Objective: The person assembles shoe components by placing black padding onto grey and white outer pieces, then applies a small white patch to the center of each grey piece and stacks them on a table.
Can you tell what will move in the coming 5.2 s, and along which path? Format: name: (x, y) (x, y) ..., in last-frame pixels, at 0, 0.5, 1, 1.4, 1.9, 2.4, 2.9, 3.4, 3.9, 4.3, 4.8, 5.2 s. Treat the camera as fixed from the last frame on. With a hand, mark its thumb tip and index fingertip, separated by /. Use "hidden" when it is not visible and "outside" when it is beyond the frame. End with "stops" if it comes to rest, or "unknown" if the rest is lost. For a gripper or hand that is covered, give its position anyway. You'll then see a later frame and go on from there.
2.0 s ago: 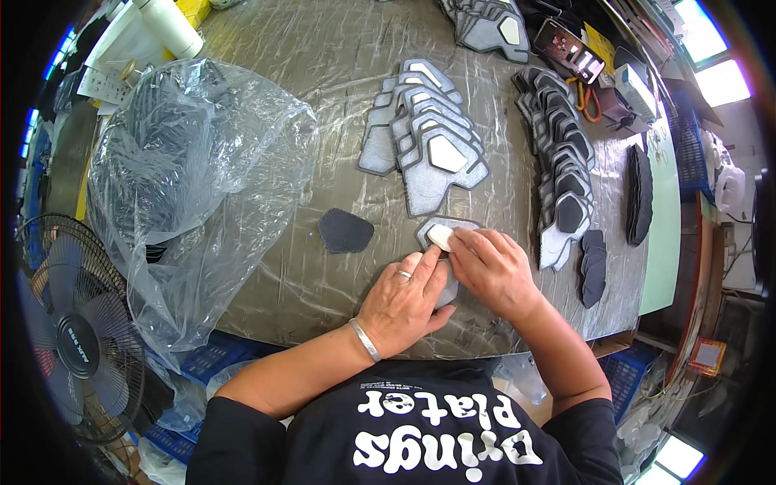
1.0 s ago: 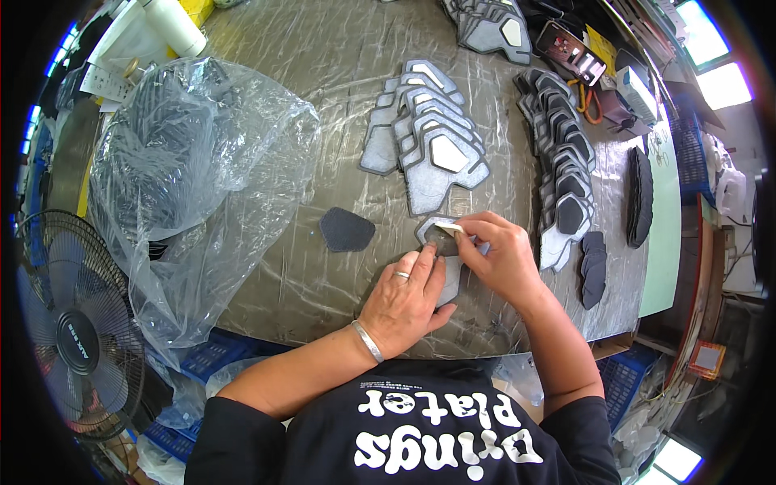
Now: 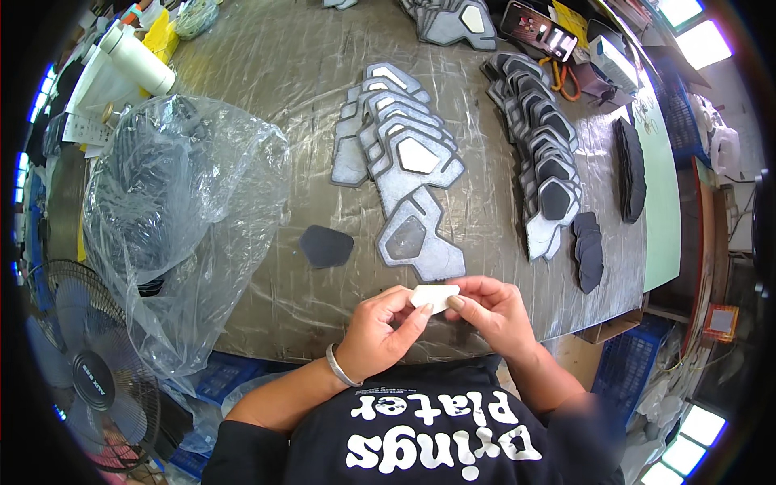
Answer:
small white pentagonal patch: (434, 297) (450, 288) (437, 279) (436, 277) (436, 277) (435, 278) (428, 277) (429, 269) (422, 267) (436, 261) (436, 261) hidden
grey shoe panel: (421, 241) (428, 265) (440, 288) (442, 292) (441, 292) (440, 292) (437, 291) (437, 287) (438, 278) (446, 276) (446, 269) (445, 281)
black pentagonal pad: (326, 246) (326, 246) (326, 246) (326, 246) (326, 246) (326, 246) (326, 246) (326, 246) (326, 246) (326, 243) (436, 294) (442, 266)
left hand: (429, 318)/(426, 306) (412, 305)/(395, 251) (414, 328)/(413, 296) (418, 330)/(420, 295) (418, 331)/(421, 290) (420, 330)/(423, 285) (420, 328)/(418, 285) (418, 321)/(416, 279) (397, 307)/(399, 271) (315, 242)/(299, 220) (409, 305)/(395, 276) (420, 315)/(419, 288)
right hand: (455, 299)/(446, 290) (466, 291)/(463, 288) (455, 277)/(455, 283) (454, 272)/(456, 283) (450, 275)/(456, 284) (449, 277)/(457, 285) (445, 275)/(464, 286) (454, 284)/(455, 262) (424, 322)/(430, 267) (446, 303)/(452, 263) (453, 297)/(456, 298) (463, 262)/(468, 274)

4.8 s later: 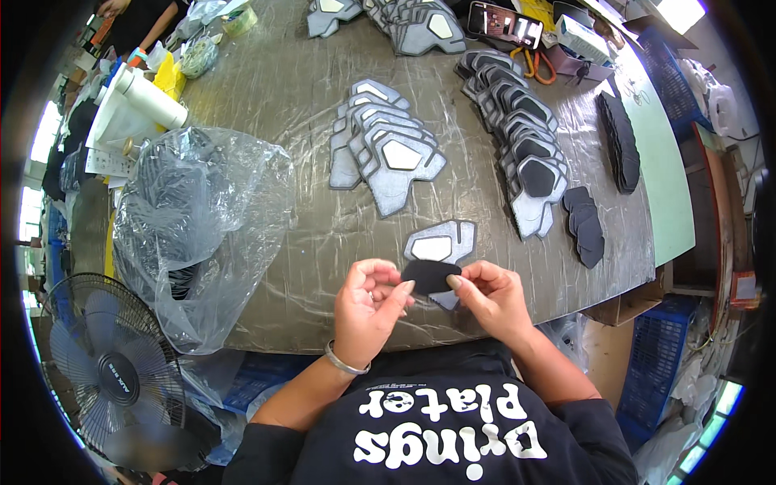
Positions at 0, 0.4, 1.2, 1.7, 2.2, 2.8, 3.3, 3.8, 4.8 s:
grey shoe panel: (441, 255) (443, 268) (447, 269) (441, 262) (441, 264) (442, 265) (438, 264) (527, 226) (533, 162)
black pentagonal pad: (430, 276) (438, 253) (438, 251) (431, 245) (434, 247) (434, 249) (429, 249) (541, 211) (538, 148)
left hand: (408, 290)/(392, 264) (423, 303)/(418, 276) (431, 301)/(428, 257) (435, 293)/(435, 250) (424, 299)/(429, 261) (420, 299)/(419, 265) (413, 298)/(414, 265) (432, 293)/(425, 252) (402, 136)/(366, 95)
right hand: (451, 280)/(454, 282) (459, 248)/(466, 260) (457, 247)/(467, 259) (448, 277)/(439, 246) (451, 297)/(441, 264) (448, 293)/(444, 259) (428, 291)/(430, 240) (531, 231)/(531, 204) (467, 211)/(468, 177)

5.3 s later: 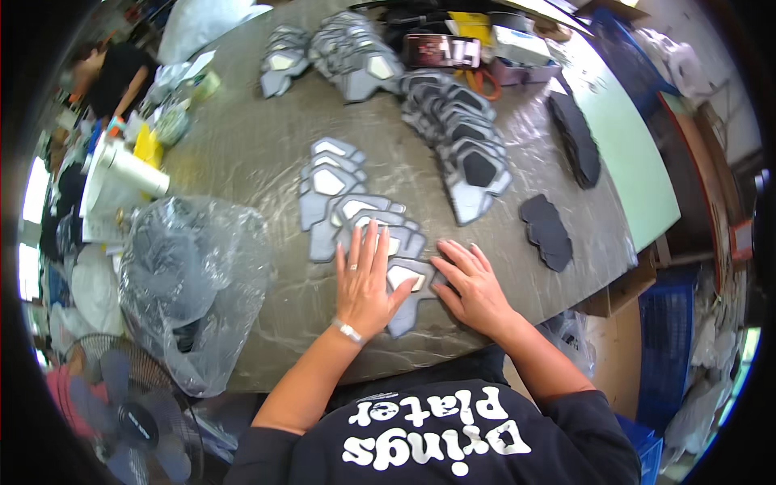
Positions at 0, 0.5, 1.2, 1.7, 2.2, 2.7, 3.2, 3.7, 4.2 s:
black pentagonal pad: (555, 252) (555, 252) (555, 252) (545, 253) (549, 252) (545, 245) (550, 243) (530, 211) (472, 288)
left hand: (409, 279)/(375, 231) (493, 288)/(502, 251) (511, 244)/(532, 223) (517, 236)/(533, 219) (521, 235)/(538, 218) (533, 289)/(545, 265) (543, 291)/(557, 259) (549, 292)/(547, 262) (398, 355)/(393, 320)
right hand: (435, 289)/(435, 260) (532, 251)/(537, 246) (549, 231)/(549, 216) (559, 257)/(562, 253) (582, 244)/(589, 229) (554, 231)/(562, 235) (556, 222)/(563, 232) (555, 213)/(557, 220) (490, 278)/(490, 291)

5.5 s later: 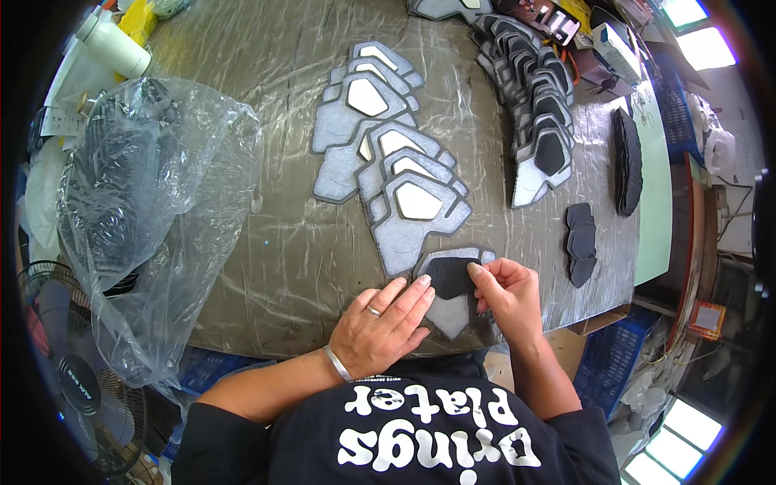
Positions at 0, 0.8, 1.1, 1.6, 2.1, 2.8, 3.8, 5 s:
grey shoe panel with white patch: (452, 293) (458, 293) (454, 290) (453, 288) (452, 296) (550, 158) (558, 176) (558, 176)
black pentagonal pad: (452, 276) (449, 276) (440, 273) (445, 269) (448, 272) (569, 150) (573, 166) (573, 166)
left hand: (420, 329)/(429, 292) (421, 326)/(435, 282) (419, 327)/(432, 280) (418, 330)/(427, 279) (416, 320)/(422, 272) (427, 305)/(424, 259) (415, 305)/(422, 279) (417, 308)/(420, 291)
right hand: (472, 266)/(472, 282) (464, 273)/(479, 280) (440, 310)/(445, 274) (438, 335)/(442, 280) (446, 279)/(461, 232) (568, 156)/(578, 133) (428, 209)/(429, 210) (416, 207)/(416, 211)

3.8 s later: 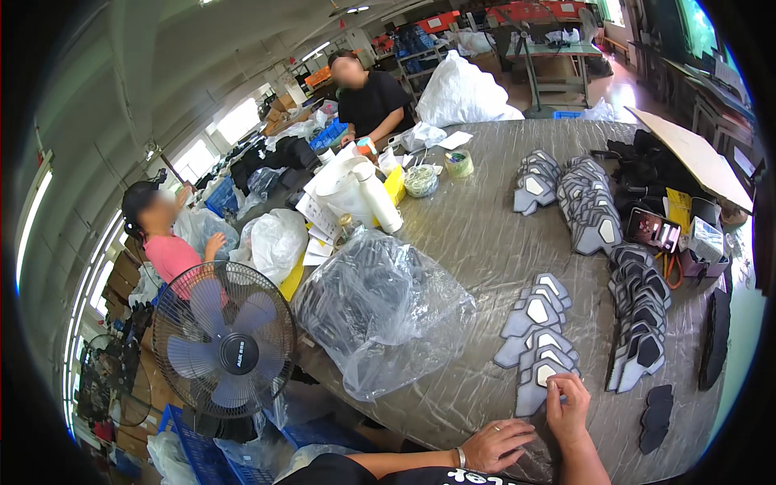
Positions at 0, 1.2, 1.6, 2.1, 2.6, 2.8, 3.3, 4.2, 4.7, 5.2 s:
left hand: (520, 450)/(533, 431) (521, 453)/(528, 442) (520, 452)/(528, 442) (516, 440)/(527, 426) (513, 401)/(518, 374) (523, 405)/(528, 378) (526, 404)/(529, 377) stops
right hand: (553, 382)/(553, 383) (547, 382)/(546, 386) (548, 382)/(545, 385) (552, 382)/(557, 387) (544, 391)/(565, 365) (552, 394)/(577, 368) stops

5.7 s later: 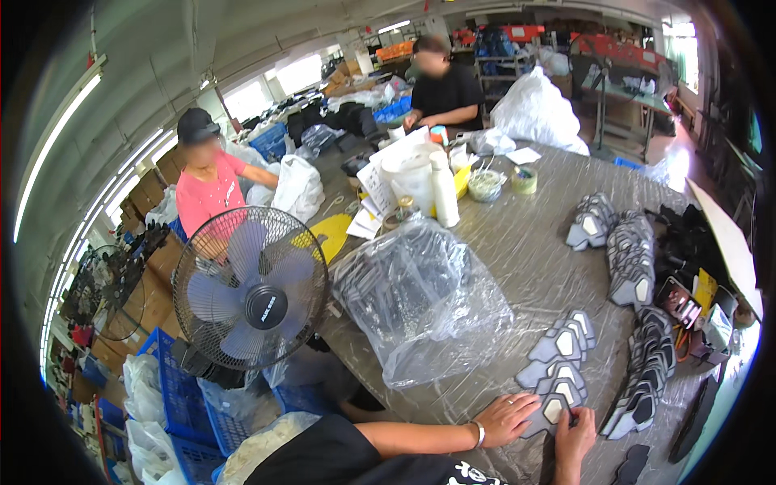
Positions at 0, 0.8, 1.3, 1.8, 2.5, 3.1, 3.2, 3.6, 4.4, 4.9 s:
fanned stack of grey panels with white patches: (558, 370) (558, 370) (558, 370) (558, 370) (551, 387) (548, 378) (547, 380) (550, 375) (545, 369) (552, 372)
left hand: (527, 421)/(539, 400) (523, 419)/(537, 401) (520, 420)/(532, 399) (525, 430)/(536, 409) (520, 430)/(524, 382) (526, 377)/(532, 353) (527, 375)/(532, 354) (529, 375)/(537, 355) (538, 363)/(536, 359) (533, 360)/(531, 351)
right hand: (567, 412)/(574, 414) (565, 409)/(569, 413) (556, 411)/(566, 406) (572, 402)/(587, 395) (552, 418)/(564, 413) (519, 437)/(555, 413) (534, 425)/(566, 407) (540, 413)/(564, 400) (543, 412)/(561, 396) (553, 404)/(573, 387)

